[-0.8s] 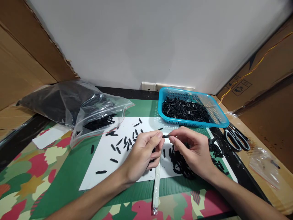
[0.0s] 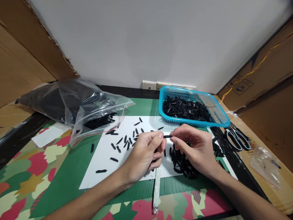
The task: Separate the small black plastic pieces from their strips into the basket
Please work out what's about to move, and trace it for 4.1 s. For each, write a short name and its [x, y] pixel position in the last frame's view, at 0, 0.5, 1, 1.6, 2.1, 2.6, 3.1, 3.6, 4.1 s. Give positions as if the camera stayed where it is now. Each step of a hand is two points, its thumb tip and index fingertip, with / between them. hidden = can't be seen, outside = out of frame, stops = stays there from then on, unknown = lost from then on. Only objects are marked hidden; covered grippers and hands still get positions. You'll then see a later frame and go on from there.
left hand: [166, 131]/[162, 150] [163, 129]/[164, 144] [164, 130]/[171, 135] [167, 131]/[168, 143] [167, 131]/[162, 146] [166, 132]/[163, 148] [165, 131]/[163, 148] [165, 131]/[167, 141] unknown
right hand: [172, 138]/[171, 138] [180, 134]/[178, 136] [168, 150]/[164, 150] [175, 136]/[176, 138] [172, 137]/[171, 136] [172, 137]/[171, 141] [182, 130]/[181, 134] [162, 153]/[158, 153] [161, 156]/[159, 158]

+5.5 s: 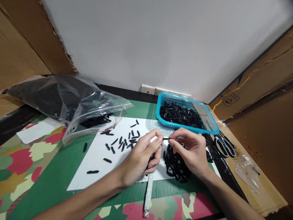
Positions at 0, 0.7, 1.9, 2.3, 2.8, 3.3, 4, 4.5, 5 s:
handful of black plastic pieces: hidden hidden hidden hidden hidden hidden [151, 166] [151, 158] hidden
small black plastic piece: [166, 139] [165, 141] [165, 142] [165, 137] [166, 138] [172, 140] hidden hidden hidden
left hand: [164, 136]/[162, 147] [166, 139]/[161, 147] [167, 141]/[164, 148] [163, 135]/[162, 141] [164, 138]/[163, 142] [165, 139]/[166, 146] [154, 131]/[165, 134] [159, 132]/[163, 138] [164, 139]/[161, 149]
right hand: [170, 141]/[170, 141] [170, 142]/[167, 142] [173, 141]/[169, 146] [174, 142]/[173, 144] [171, 145]/[169, 140] [177, 142]/[174, 142] [156, 161]/[151, 162] [166, 145]/[165, 149] [169, 139]/[168, 142]

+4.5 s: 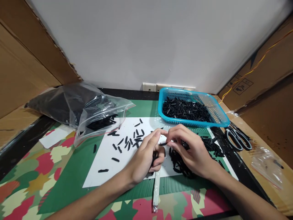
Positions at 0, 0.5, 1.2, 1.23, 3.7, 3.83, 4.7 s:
small black plastic piece: hidden [166, 137] [165, 138] [166, 138] [158, 132] [160, 132] [165, 138]
left hand: [161, 129]/[167, 135] [165, 136]/[164, 147] [164, 135]/[162, 148] [164, 135]/[162, 149] [155, 127]/[155, 142] [156, 127]/[155, 142] [164, 135]/[158, 148]
right hand: [169, 142]/[167, 146] [171, 136]/[171, 139] [174, 137]/[171, 142] [175, 137]/[172, 142] unknown

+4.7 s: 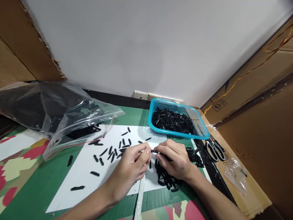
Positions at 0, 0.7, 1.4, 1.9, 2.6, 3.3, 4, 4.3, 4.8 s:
handful of black plastic pieces: hidden [136, 161] [139, 167] [142, 174] [140, 170] stops
small black plastic piece: [154, 151] [171, 136] hidden hidden hidden hidden hidden hidden hidden
small black plastic piece: hidden hidden hidden hidden [153, 160] [156, 155] [157, 154] [157, 152] [160, 153]
left hand: [154, 148]/[146, 162] [147, 141]/[148, 153] [151, 144]/[154, 157] [149, 142]/[156, 144] [143, 140]/[155, 142] [158, 159]/[154, 169] [157, 157]/[155, 167] [155, 156]/[156, 163] [157, 160]/[160, 163]
right hand: [158, 154]/[154, 153] [176, 137]/[173, 140] [172, 145]/[169, 152] [154, 164]/[153, 168] [161, 156]/[158, 164] [162, 152]/[162, 155] [162, 152]/[160, 154] [162, 154]/[161, 153] [161, 158]/[160, 151]

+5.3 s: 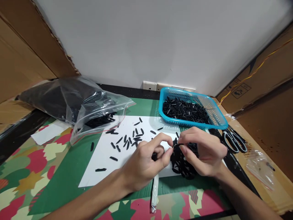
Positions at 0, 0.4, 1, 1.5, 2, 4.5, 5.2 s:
white tape-wrapped blade tool: [155, 184] [155, 184] [155, 184] [155, 184] [155, 184] [275, 149] [204, 155]
small black plastic piece: hidden hidden hidden [169, 135] [159, 122] [163, 138] [163, 136]
left hand: [171, 151]/[172, 148] [173, 159]/[170, 135] [170, 167]/[172, 138] [166, 131]/[165, 144] [162, 124]/[156, 135] [165, 136]/[158, 148] [169, 139]/[157, 147]
right hand: [182, 143]/[180, 143] [182, 134]/[179, 132] [160, 155]/[158, 158] [174, 136]/[172, 138] [164, 154]/[162, 156] [237, 160]/[199, 150] [176, 142]/[174, 140]

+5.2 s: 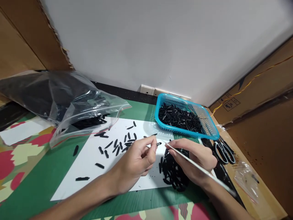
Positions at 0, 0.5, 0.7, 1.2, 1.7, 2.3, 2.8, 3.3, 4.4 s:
white tape-wrapped blade tool: [199, 167] [196, 163] [196, 160] [196, 159] [184, 183] [198, 166] [198, 166] [200, 168] [195, 170]
small black plastic piece: [158, 144] [160, 143] [161, 141] [161, 141] [160, 140] [161, 138] [159, 140] [160, 142] [162, 138]
left hand: [165, 148]/[150, 156] [163, 144]/[154, 155] [161, 140]/[158, 152] [159, 142]/[157, 152] [161, 139]/[151, 153] [160, 137]/[156, 151] [157, 139]/[154, 153] [155, 143]/[154, 153] [160, 136]/[157, 150]
right hand: [170, 152]/[169, 149] [173, 156]/[177, 162] [173, 153]/[178, 160] [172, 153]/[177, 160] [167, 155]/[164, 161] [171, 153]/[175, 160] [170, 155]/[174, 163] [171, 155]/[175, 164] [175, 144]/[175, 153]

